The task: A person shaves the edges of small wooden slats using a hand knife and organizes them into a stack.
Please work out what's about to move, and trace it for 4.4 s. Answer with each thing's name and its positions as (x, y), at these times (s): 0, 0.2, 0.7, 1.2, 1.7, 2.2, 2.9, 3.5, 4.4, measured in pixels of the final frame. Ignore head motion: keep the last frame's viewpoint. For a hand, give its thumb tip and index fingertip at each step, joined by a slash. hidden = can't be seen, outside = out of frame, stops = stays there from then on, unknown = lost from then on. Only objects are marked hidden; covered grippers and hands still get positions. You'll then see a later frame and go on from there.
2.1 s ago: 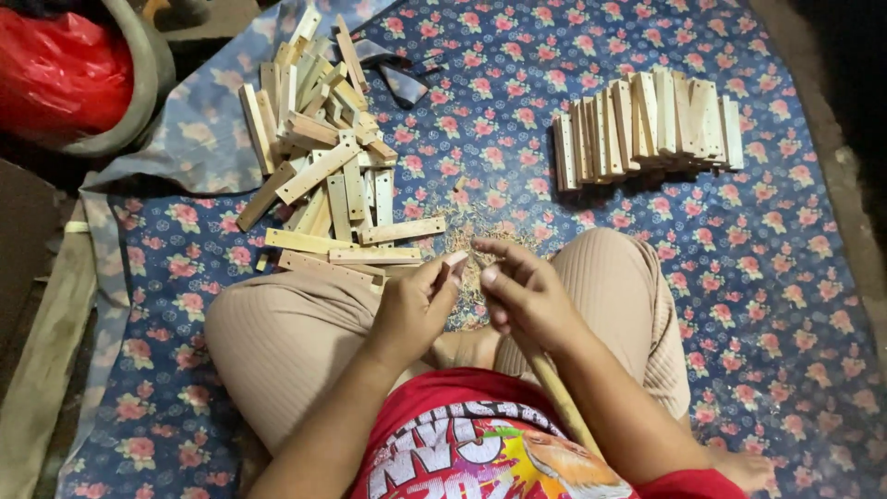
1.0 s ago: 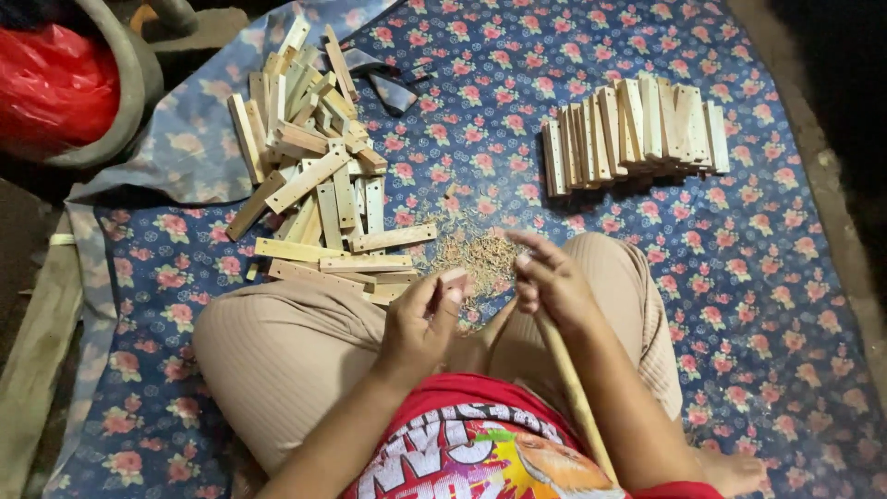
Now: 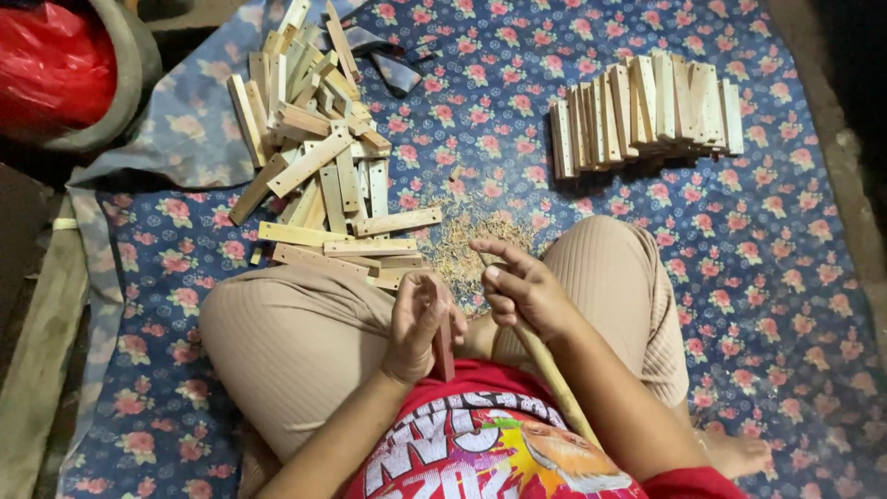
knife with long wooden handle: (541, 360) (531, 366) (527, 367) (531, 368) (537, 359) (525, 362) (566, 360) (675, 230) (562, 298)
reddish wooden slat: (443, 335) (446, 319) (447, 316) (449, 317) (445, 307) (438, 311) (449, 316) (668, 112) (676, 93)
pale tan wooden slat: (398, 222) (398, 222) (398, 222) (398, 222) (398, 222) (398, 222) (398, 222) (398, 222) (427, 229)
left hand: (444, 291)/(448, 293) (442, 282)/(444, 284) (445, 284)/(444, 285) (458, 289)/(458, 276) (437, 276)/(461, 276) (425, 275)/(454, 289) (439, 317)/(445, 311) (654, 139)/(642, 133) (427, 230)/(428, 232)
right hand: (496, 264)/(485, 241) (488, 282)/(476, 258) (469, 287)/(455, 257) (471, 289)/(455, 256) (488, 272)/(473, 245) (472, 284)/(455, 258) (511, 283)/(505, 261) (675, 127)/(682, 116) (528, 236)/(513, 221)

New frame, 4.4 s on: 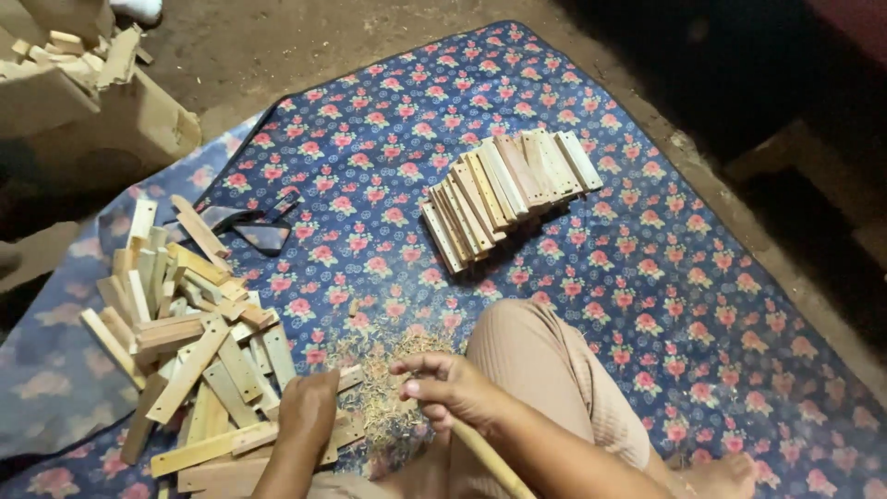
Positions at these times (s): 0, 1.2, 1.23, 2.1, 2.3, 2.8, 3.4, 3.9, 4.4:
knife with long wooden handle: (468, 438) outside outside outside outside outside outside outside outside
pale tan wooden slat: (333, 384) outside outside outside outside outside outside outside outside
left hand: (332, 388)/(335, 387) outside outside outside outside outside outside outside outside
right hand: (409, 388)/(395, 370) outside/(330, 472) outside/(333, 470) outside/(322, 485) outside/(326, 491) outside/(330, 486) (375, 473)/(350, 449) outside/(333, 490) (377, 470)/(359, 444)

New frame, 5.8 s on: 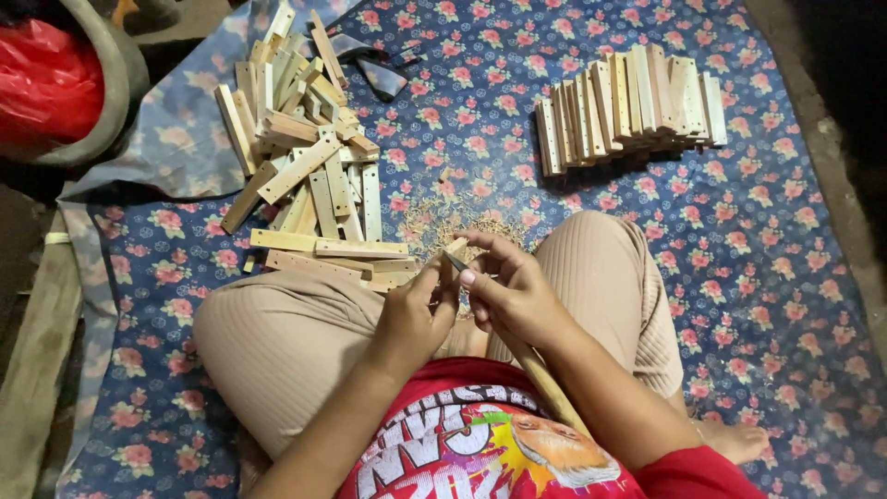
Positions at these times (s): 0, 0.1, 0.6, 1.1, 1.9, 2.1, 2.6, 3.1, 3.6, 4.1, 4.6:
knife with long wooden handle: (528, 360) (529, 361) (551, 349) (521, 366) (526, 367) (536, 361) (537, 359) (520, 370) (519, 363) (523, 364) (530, 359)
pale tan wooden slat: (450, 274) (450, 275) (461, 278) (432, 281) (429, 286) (445, 321) (434, 313) (437, 305) (435, 308) (439, 322) (391, 267)
left hand: (447, 288)/(450, 268) (447, 288)/(451, 274) (460, 292)/(466, 279) (440, 271)/(447, 286) (442, 271)/(448, 295) (436, 283)/(446, 296) (440, 295)/(448, 302) (436, 275)/(457, 287) (431, 282)/(455, 290) (417, 284)/(436, 278) (393, 273)/(389, 265)
right hand: (466, 273)/(461, 233) (466, 274)/(460, 233) (497, 247)/(479, 225) (459, 285)/(445, 255) (461, 284)/(444, 257) (479, 269)/(461, 243) (481, 260)/(466, 237) (455, 289)/(441, 254) (461, 285)/(442, 260) (465, 284)/(449, 262) (473, 269)/(459, 249)

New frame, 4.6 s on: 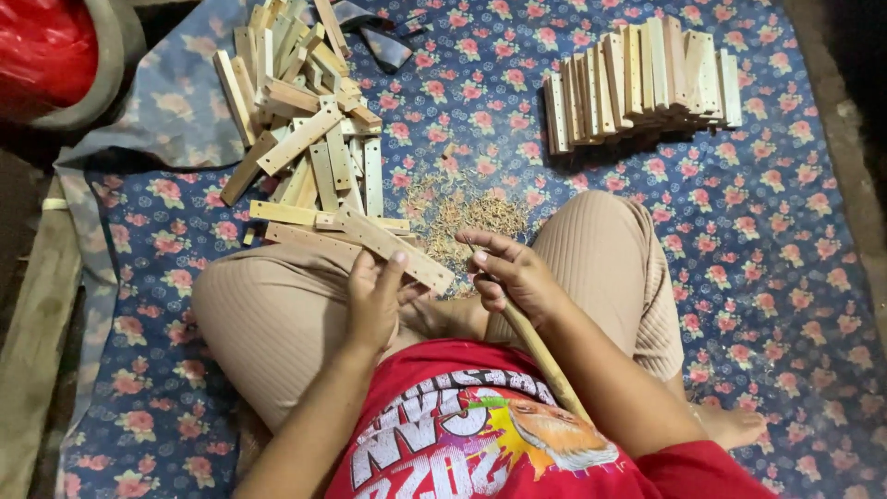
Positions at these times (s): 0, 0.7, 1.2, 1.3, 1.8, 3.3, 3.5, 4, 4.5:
knife with long wooden handle: (535, 347) (640, 266) (670, 242) (670, 244) (597, 281) (532, 350) (535, 347) (534, 354) (529, 367)
pale tan wooden slat: (396, 251) (641, 112) (660, 70) (659, 78) stops
light pink wooden slat: hidden hidden hidden hidden (374, 138) (447, 267) (450, 288) (435, 280) (429, 284)
left hand: (398, 257)/(394, 248) (636, 141)/(618, 134) (649, 97)/(621, 100) (600, 111)/(586, 107) (387, 143)/(380, 142) (449, 277)/(445, 240) (456, 274)/(452, 244) (439, 268)/(450, 262) (437, 269)/(444, 281)
right hand: (480, 254)/(466, 233) (644, 172)/(638, 163) (687, 146)/(679, 137) (681, 149)/(671, 138) (569, 210)/(551, 197) (466, 271)/(454, 239) (474, 267)/(461, 242) (479, 277)/(464, 244) (465, 287)/(446, 260)

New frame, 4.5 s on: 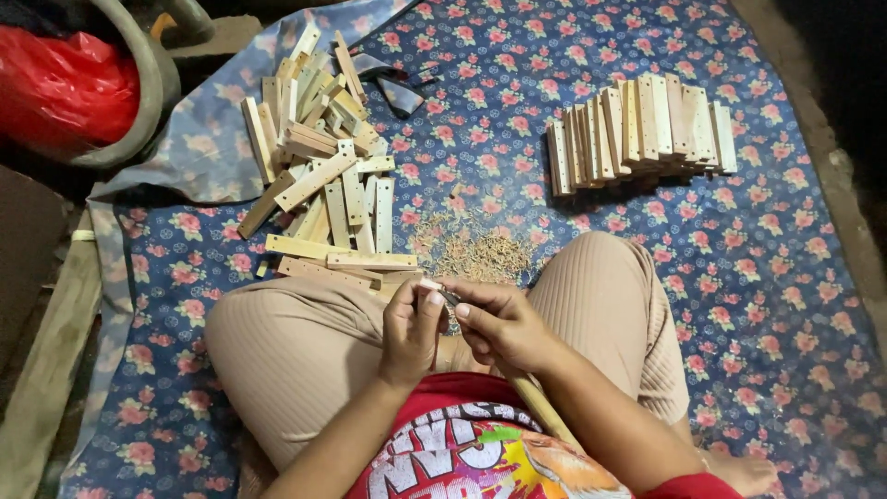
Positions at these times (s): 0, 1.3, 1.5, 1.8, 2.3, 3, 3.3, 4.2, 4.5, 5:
knife with long wooden handle: (525, 388) (524, 387) (528, 381) (539, 372) (517, 388) (533, 380) (561, 363) (532, 379) stops
light pink wooden slat: (430, 305) (443, 326) (443, 331) (438, 335) (437, 316) (420, 313) (454, 310) (459, 308) (463, 319) (437, 321)
left hand: (438, 290)/(444, 302) (437, 298)/(445, 293) (435, 299)/(448, 294) (413, 288)/(444, 283) (440, 294)/(450, 303) (359, 283)/(383, 311) (418, 329)/(446, 294) (448, 297)/(455, 266) (456, 292)/(464, 301) (437, 288)/(450, 280)
right hand: (464, 309)/(446, 282) (460, 310)/(446, 270) (465, 300)/(446, 270) (492, 281)/(481, 249) (463, 315)/(447, 286) (476, 302)/(464, 293) (494, 265)/(494, 243) (464, 294)/(453, 263) (475, 289)/(461, 265) (478, 294)/(463, 269)

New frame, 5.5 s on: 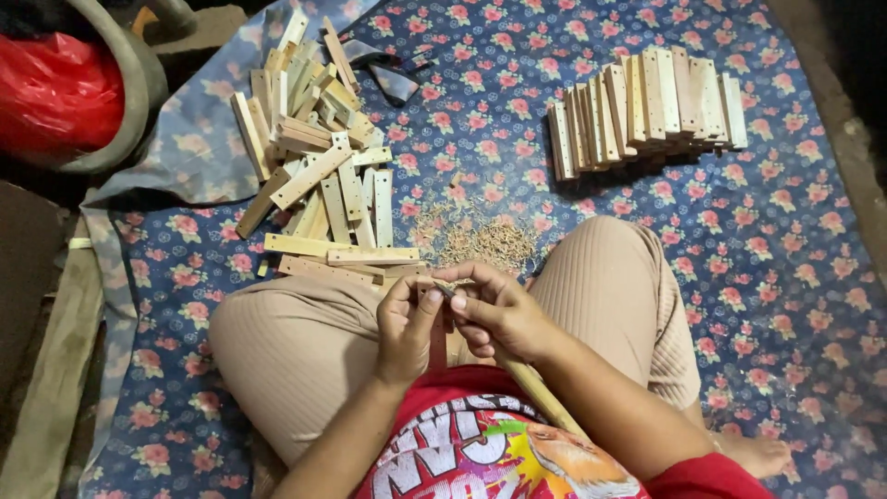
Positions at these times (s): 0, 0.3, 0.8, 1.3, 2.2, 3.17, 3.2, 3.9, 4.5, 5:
knife with long wooden handle: (524, 376) (545, 365) (530, 380) (539, 367) (559, 352) (634, 263) (633, 259) (568, 326) (538, 389) (520, 391)
light pink wooden slat: (435, 319) (448, 345) (443, 311) (450, 322) (441, 319) (608, 110) (609, 107) (625, 115) stops
yellowish wooden slat: hidden hidden hidden hidden hidden hidden hidden (366, 166) (435, 308) (430, 325)
left hand: (439, 288)/(441, 291) (437, 302)/(435, 285) (445, 294)/(441, 274) (441, 294)/(446, 280) (433, 299)/(449, 298) (608, 122)/(583, 122) (606, 121)/(579, 122) (372, 184)/(370, 185) (423, 300)/(417, 279) (427, 316)/(420, 287)
right hand: (457, 300)/(442, 276) (493, 277)/(481, 254) (465, 303)/(454, 265) (481, 280)/(467, 264) (509, 257)/(498, 234) (635, 170)/(627, 163) (633, 171)/(624, 164) (522, 235)/(514, 225) (464, 301)/(458, 270) (446, 310)/(433, 283)

